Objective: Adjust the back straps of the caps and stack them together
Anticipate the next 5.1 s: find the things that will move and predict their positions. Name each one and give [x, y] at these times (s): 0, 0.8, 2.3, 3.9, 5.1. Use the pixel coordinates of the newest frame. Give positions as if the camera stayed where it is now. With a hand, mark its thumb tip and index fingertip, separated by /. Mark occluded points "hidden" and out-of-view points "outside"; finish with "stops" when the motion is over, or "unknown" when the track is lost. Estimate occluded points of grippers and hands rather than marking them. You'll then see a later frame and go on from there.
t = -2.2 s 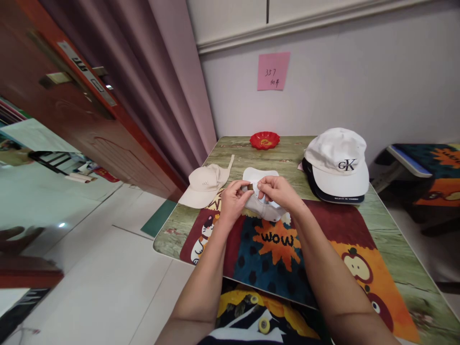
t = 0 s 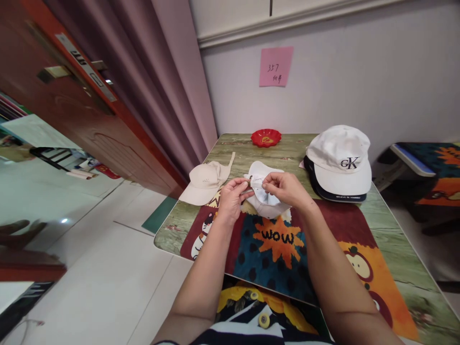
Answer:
white cap with small dark logo: [267, 193] [265, 192] [268, 194] [251, 206] [305, 163]
left hand: [250, 182]/[246, 181] [249, 184]/[245, 184] [254, 190]/[261, 187] [214, 180]/[231, 177] [250, 204]/[258, 208]
right hand: [264, 187]/[264, 190] [259, 189]/[260, 190] [256, 194]/[259, 198] [281, 171]/[255, 175] [326, 184]/[328, 166]

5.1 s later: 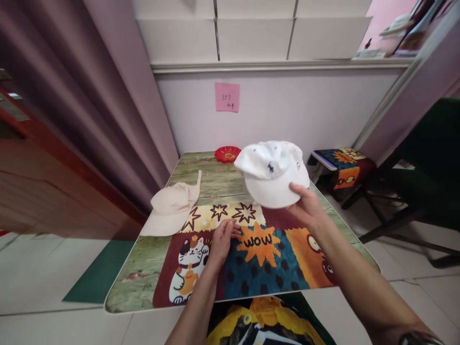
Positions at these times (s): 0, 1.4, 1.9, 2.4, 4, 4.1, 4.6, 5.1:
white cap with small dark logo: [269, 172] [291, 165] [289, 164] [286, 165] [291, 167] stops
beige cap: [170, 207] [170, 207] [170, 207] [170, 207] [183, 201] [195, 199] [234, 189] [241, 193]
left hand: [230, 218]/[237, 221] [241, 228]/[241, 227] [241, 228]/[241, 227] [242, 228]/[241, 227] [185, 222]/[178, 219] [200, 222]/[193, 218] [202, 207]/[211, 209] [225, 187]/[222, 187]
right hand: [287, 185]/[285, 172] [310, 185]/[310, 183] [308, 180]/[318, 179] [286, 180]/[300, 171] unknown

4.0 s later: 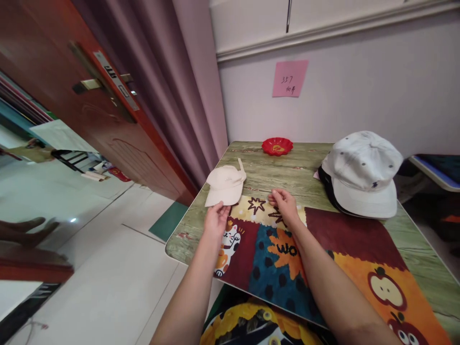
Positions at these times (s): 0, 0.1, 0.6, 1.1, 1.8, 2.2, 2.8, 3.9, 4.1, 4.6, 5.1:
beige cap: [225, 184] [236, 185] [278, 184] [286, 191] [281, 217] [284, 188] [275, 201] stops
left hand: [224, 204]/[219, 199] [237, 208]/[231, 202] [240, 195]/[249, 199] [267, 181]/[264, 180] [272, 197]/[266, 196] [271, 157]/[266, 162] [262, 194]/[258, 187] [270, 194]/[271, 188] [270, 197]/[270, 188] [272, 198]/[271, 189] [274, 198]/[273, 190]

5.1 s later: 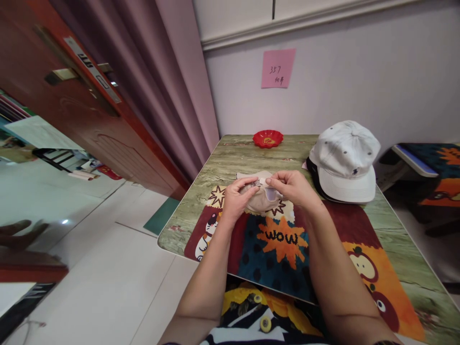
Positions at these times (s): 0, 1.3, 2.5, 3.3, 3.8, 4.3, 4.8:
right hand: [266, 181]/[274, 191] [264, 186]/[266, 192] [269, 186]/[270, 191] [269, 186]/[270, 189] [269, 187]/[271, 191] [268, 191]/[268, 194] [274, 187]/[274, 190]

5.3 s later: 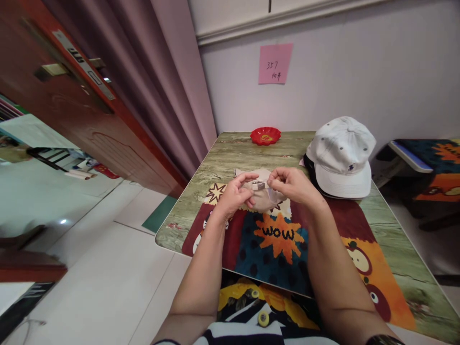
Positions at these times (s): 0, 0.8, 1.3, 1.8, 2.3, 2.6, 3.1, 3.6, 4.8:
left hand: [260, 191]/[259, 180] [262, 189]/[261, 182] [261, 188]/[260, 182] [258, 187]/[257, 181] [259, 189]/[253, 179] [263, 189]/[259, 182] [255, 189]/[255, 188] [247, 186]/[249, 187] [249, 190]/[247, 192]
right hand: [270, 183]/[271, 187] [268, 181]/[269, 186] [265, 181]/[267, 186] [267, 180]/[271, 187] [268, 186]/[270, 189] [261, 189]/[266, 191] [270, 190]/[273, 194] [273, 186]/[275, 192] [268, 193]/[271, 196]

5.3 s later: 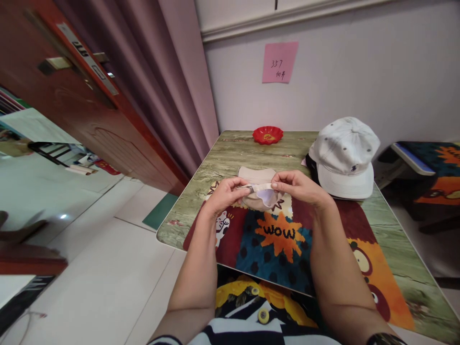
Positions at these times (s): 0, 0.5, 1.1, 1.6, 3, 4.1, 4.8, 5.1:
beige cap: [259, 190] [259, 189] [259, 190] [260, 190] [260, 200] [256, 205] [245, 193] [328, 120]
left hand: [253, 191]/[250, 190] [253, 191]/[250, 191] [251, 187]/[249, 190] [238, 196]/[242, 184] [223, 172]/[249, 169] [206, 183]/[243, 166] [212, 175]/[230, 170] [245, 202]/[244, 204]
right hand: [271, 187]/[274, 191] [271, 187]/[274, 191] [274, 190]/[271, 189] [282, 199]/[273, 185] [291, 170]/[268, 164] [285, 171]/[275, 170] [275, 210]/[272, 202] [354, 153]/[357, 142]

